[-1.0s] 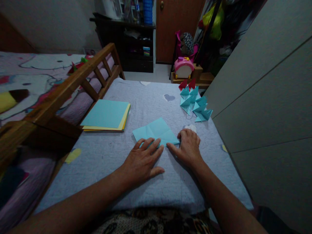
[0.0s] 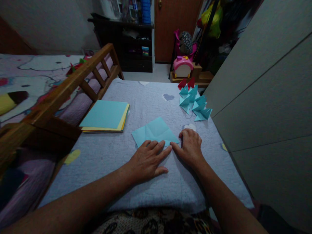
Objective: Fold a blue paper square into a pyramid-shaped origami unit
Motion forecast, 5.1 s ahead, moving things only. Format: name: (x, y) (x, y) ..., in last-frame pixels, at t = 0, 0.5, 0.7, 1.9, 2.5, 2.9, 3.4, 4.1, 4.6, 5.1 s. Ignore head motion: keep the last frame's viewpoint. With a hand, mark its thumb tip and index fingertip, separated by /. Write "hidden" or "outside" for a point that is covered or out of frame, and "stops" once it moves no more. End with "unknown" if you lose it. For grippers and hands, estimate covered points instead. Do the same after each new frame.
left hand: (168, 172)/(170, 148) (168, 171)/(169, 149) (167, 171)/(169, 148) (167, 169)/(168, 147) (170, 171)/(171, 148) (171, 172)/(172, 147) (171, 172)/(172, 147) (164, 170)/(164, 149) (148, 170)/(148, 153) (144, 165)/(145, 156)
right hand: (173, 141)/(179, 138) (172, 143)/(173, 143) (172, 142)/(173, 144) (176, 140)/(176, 143) (178, 140)/(178, 142) (180, 142)/(180, 139) (180, 140)/(180, 138) (171, 144)/(168, 143) (152, 145)/(163, 138) (164, 144)/(171, 131)

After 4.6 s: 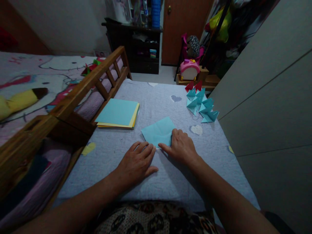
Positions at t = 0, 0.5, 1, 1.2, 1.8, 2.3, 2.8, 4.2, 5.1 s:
light blue creased origami paper: (160, 133) (161, 134) (163, 134) (163, 134) (173, 134) (165, 136) (164, 138) (161, 135) (161, 135)
left hand: (156, 166)/(156, 150) (153, 161)/(153, 153) (150, 157)/(151, 153) (154, 150)/(158, 140) (166, 140)/(165, 144) (155, 139)/(156, 144) (159, 155)/(162, 153) (154, 143)/(152, 145) (154, 140)/(150, 142)
right hand: (160, 143)/(171, 137) (172, 143)/(178, 131) (187, 141)/(186, 137) (179, 145)/(178, 140) (188, 147)/(184, 128) (180, 149)/(173, 142) (176, 149)/(172, 150) (178, 147)/(176, 147) (179, 143)/(179, 146)

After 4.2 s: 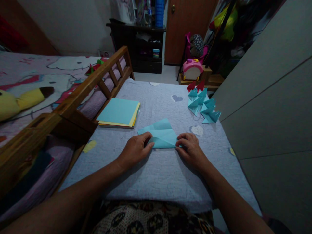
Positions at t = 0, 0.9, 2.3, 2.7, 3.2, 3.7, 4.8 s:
left hand: (153, 143)/(151, 145) (153, 140)/(150, 142) (152, 138)/(153, 135) (156, 143)/(157, 146) (163, 168)/(167, 146) (164, 168)/(168, 147) (167, 172)/(171, 149)

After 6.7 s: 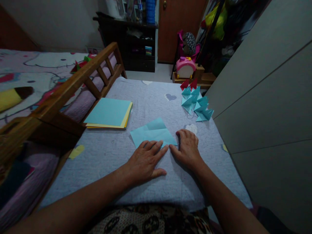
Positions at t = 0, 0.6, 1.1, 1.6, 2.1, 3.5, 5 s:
left hand: (166, 173)/(168, 147) (166, 173)/(167, 148) (165, 173)/(167, 148) (165, 173)/(167, 148) (166, 173)/(168, 148) (165, 172)/(167, 148) (145, 174)/(145, 151)
right hand: (171, 144)/(176, 134) (174, 143)/(176, 135) (180, 140)/(177, 135) (172, 143)/(173, 131) (171, 142)/(177, 127) (183, 142)/(177, 139) (161, 158)/(160, 147)

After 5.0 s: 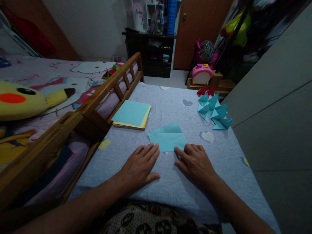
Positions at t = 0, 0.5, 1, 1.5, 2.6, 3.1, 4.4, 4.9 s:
light blue creased origami paper: (168, 138) (168, 138) (167, 138) (169, 139) (170, 139) (173, 139) (172, 145) (171, 146)
left hand: (159, 174)/(160, 152) (158, 170)/(159, 154) (155, 167)/(157, 154) (154, 164)/(156, 154) (154, 160)/(159, 151) (165, 149)/(168, 151) (169, 166)/(169, 160) (161, 164)/(163, 164)
right hand: (176, 161)/(175, 151) (167, 170)/(165, 150) (170, 171)/(170, 152) (186, 167)/(186, 153) (190, 155)/(188, 145) (186, 158)/(184, 155) (190, 154)/(186, 154) (194, 156)/(187, 154)

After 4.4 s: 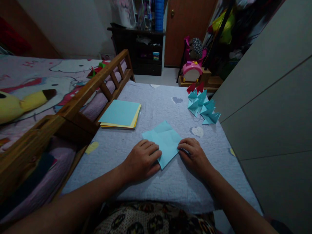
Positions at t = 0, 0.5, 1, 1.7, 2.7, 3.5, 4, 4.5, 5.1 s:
left hand: (160, 163)/(160, 157) (153, 162)/(155, 162) (156, 159)/(155, 161) (154, 147)/(152, 148) (153, 144)/(152, 145) (154, 144)/(159, 142) (166, 169)/(171, 151) (166, 174)/(171, 152) (165, 174)/(171, 151)
right hand: (180, 150)/(177, 150) (185, 151)/(178, 149) (180, 154)/(177, 156) (181, 150)/(180, 153) (181, 150)/(181, 153) (182, 150)/(181, 153) (181, 150)/(181, 153) (185, 153)/(183, 152) (186, 151)/(185, 153)

